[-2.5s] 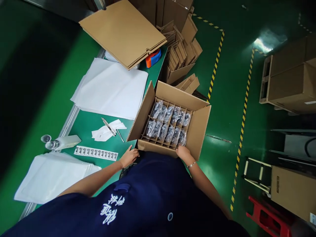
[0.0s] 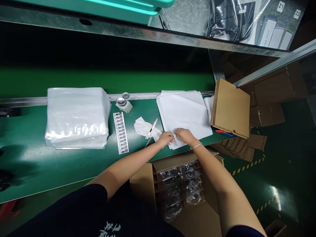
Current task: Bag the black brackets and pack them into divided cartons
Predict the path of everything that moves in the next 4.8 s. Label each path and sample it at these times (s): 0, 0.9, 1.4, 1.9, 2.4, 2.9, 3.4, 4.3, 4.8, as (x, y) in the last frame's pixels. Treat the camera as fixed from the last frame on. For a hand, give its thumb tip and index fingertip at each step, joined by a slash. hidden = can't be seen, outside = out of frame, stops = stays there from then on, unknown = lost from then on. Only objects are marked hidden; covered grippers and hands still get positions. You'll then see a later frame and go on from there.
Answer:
white foam sheet: (185, 116) (185, 116) (185, 117) (186, 120) (193, 192) (187, 196) (188, 201) (192, 198) (193, 194)
notched cardboard pad: (232, 107) (232, 107) (232, 107) (232, 107) (232, 107) (232, 107) (232, 107) (234, 114) (271, 121)
left hand: (174, 138)/(174, 139) (175, 135)/(174, 138) (174, 136)/(172, 137) (174, 137)/(173, 138) (175, 221)/(176, 203) (174, 198)/(171, 193) (180, 210)/(181, 195) (190, 218)/(181, 207) (191, 221)/(184, 207)
right hand: (177, 134)/(176, 135) (178, 135)/(177, 135) (182, 133)/(180, 133) (189, 140)/(187, 141) (177, 236)/(174, 231) outside/(196, 236) outside/(212, 226) (240, 139)/(242, 132) outside/(301, 134)

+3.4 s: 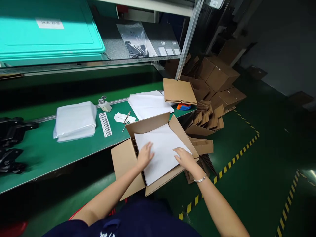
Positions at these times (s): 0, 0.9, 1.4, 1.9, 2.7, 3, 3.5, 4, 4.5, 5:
divided cardboard carton: (157, 155) (157, 155) (157, 155) (157, 155) (157, 155) (157, 155) (156, 154) (162, 150) (154, 161) (160, 163)
white foam sheet: (160, 151) (164, 150) (164, 146) (157, 156) hidden hidden hidden hidden hidden hidden
notched cardboard pad: (179, 91) (180, 93) (190, 83) (186, 111) (155, 151) (158, 150) (157, 153) (165, 148) (153, 159) (157, 162)
left hand: (152, 153)/(151, 145) (162, 158)/(157, 158) (162, 159)/(157, 155) (142, 153)/(134, 151) (150, 161)/(147, 151) (157, 157)/(155, 148) (116, 180)/(117, 180) (150, 178)/(143, 162) (130, 186)/(129, 182) (140, 199)/(140, 189)
right hand: (176, 155)/(173, 150) (189, 104)/(188, 100) (208, 81)/(204, 82) (204, 115)/(203, 116) (163, 155)/(159, 143) (163, 155)/(160, 144) (175, 140)/(177, 132) (185, 145)/(191, 144) (177, 141)/(180, 141) (179, 138)/(181, 139)

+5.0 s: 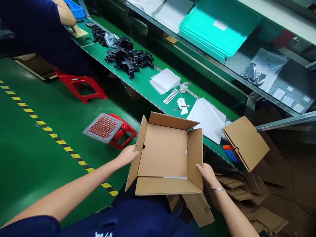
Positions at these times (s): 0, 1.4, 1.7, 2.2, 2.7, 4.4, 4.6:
divided cardboard carton: (165, 155) (167, 159) (165, 161) (169, 163) (161, 155) (162, 163) (160, 159)
left hand: (137, 151)/(142, 147) (161, 155)/(166, 149) (153, 136)/(159, 132) (163, 158)/(169, 151) (158, 152)/(166, 146) (157, 164)/(166, 160) (160, 160)/(168, 158)
right hand: (197, 163)/(197, 167) (162, 157)/(169, 151) (161, 157)/(168, 151) (174, 165)/(180, 158) (191, 170)/(195, 168) (196, 188)/(197, 181) (175, 168)/(182, 166)

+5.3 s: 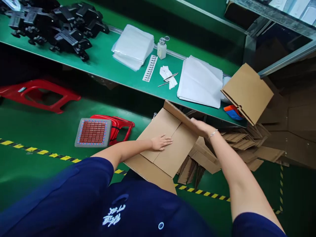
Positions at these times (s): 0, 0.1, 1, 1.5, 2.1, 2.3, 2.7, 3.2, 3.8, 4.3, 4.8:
divided cardboard carton: (162, 145) (163, 147) (168, 141) (168, 141) (167, 139) (168, 139) (169, 140) (171, 139) (169, 141) (163, 143) (166, 140)
blue and orange tape dispenser: (234, 113) (234, 113) (234, 113) (234, 113) (234, 113) (234, 113) (234, 113) (234, 113) (234, 113) (234, 113) (229, 119)
left hand: (165, 149)/(172, 144) (162, 147)/(168, 145) (158, 125)/(160, 118) (156, 134)/(155, 124) (141, 150)/(138, 138) (156, 133)/(151, 124) unknown
right hand: (194, 118)/(192, 117) (174, 129)/(176, 124) (165, 146)/(166, 136) (168, 139)/(163, 132) (158, 141)/(151, 130) (159, 134)/(155, 128) (160, 143)/(157, 131) (159, 143)/(157, 132) (180, 123)/(182, 124) (210, 115)/(210, 114) (228, 121)/(230, 121)

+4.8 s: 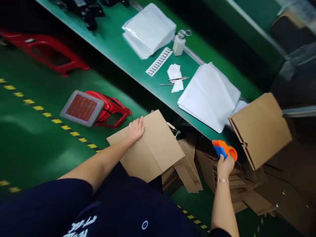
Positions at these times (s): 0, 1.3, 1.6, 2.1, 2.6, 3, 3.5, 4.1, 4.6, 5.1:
blue and orange tape dispenser: (224, 151) (145, 146) (140, 138) (142, 139) (141, 139) (140, 139) (155, 168) (170, 194) (171, 182) (175, 192)
left hand: (143, 126)/(141, 117) (124, 111)/(125, 112) (123, 100)/(121, 100) (142, 120)/(142, 120) (137, 117)/(141, 116) (141, 125)/(146, 115) (152, 145)/(159, 139) (165, 173)/(174, 167) (157, 180)/(163, 177) (172, 180)/(173, 178)
right hand: (222, 154)/(225, 153) (141, 156)/(148, 142) (139, 147)/(143, 135) (142, 147)/(145, 137) (141, 147)/(144, 136) (140, 149)/(144, 137) (156, 179)/(158, 165) (170, 206)/(170, 190) (172, 187)/(172, 181) (173, 196)/(175, 189)

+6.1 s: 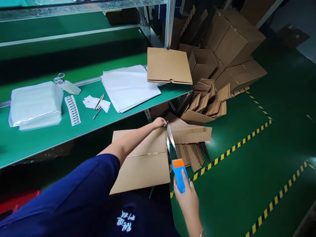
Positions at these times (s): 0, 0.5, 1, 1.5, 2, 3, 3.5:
blue and orange tape dispenser: (180, 174) (178, 181) (173, 206) (177, 216) (122, 220) (91, 198) (108, 204)
left hand: (170, 126)/(168, 126) (166, 128)/(163, 128) (170, 199)/(173, 199) unknown
right hand: (177, 181)/(182, 168) (175, 197)/(181, 182) (169, 216)/(175, 200) (173, 225)/(182, 209) (112, 236)/(125, 214) (75, 221)/(95, 200) (98, 214)/(111, 201)

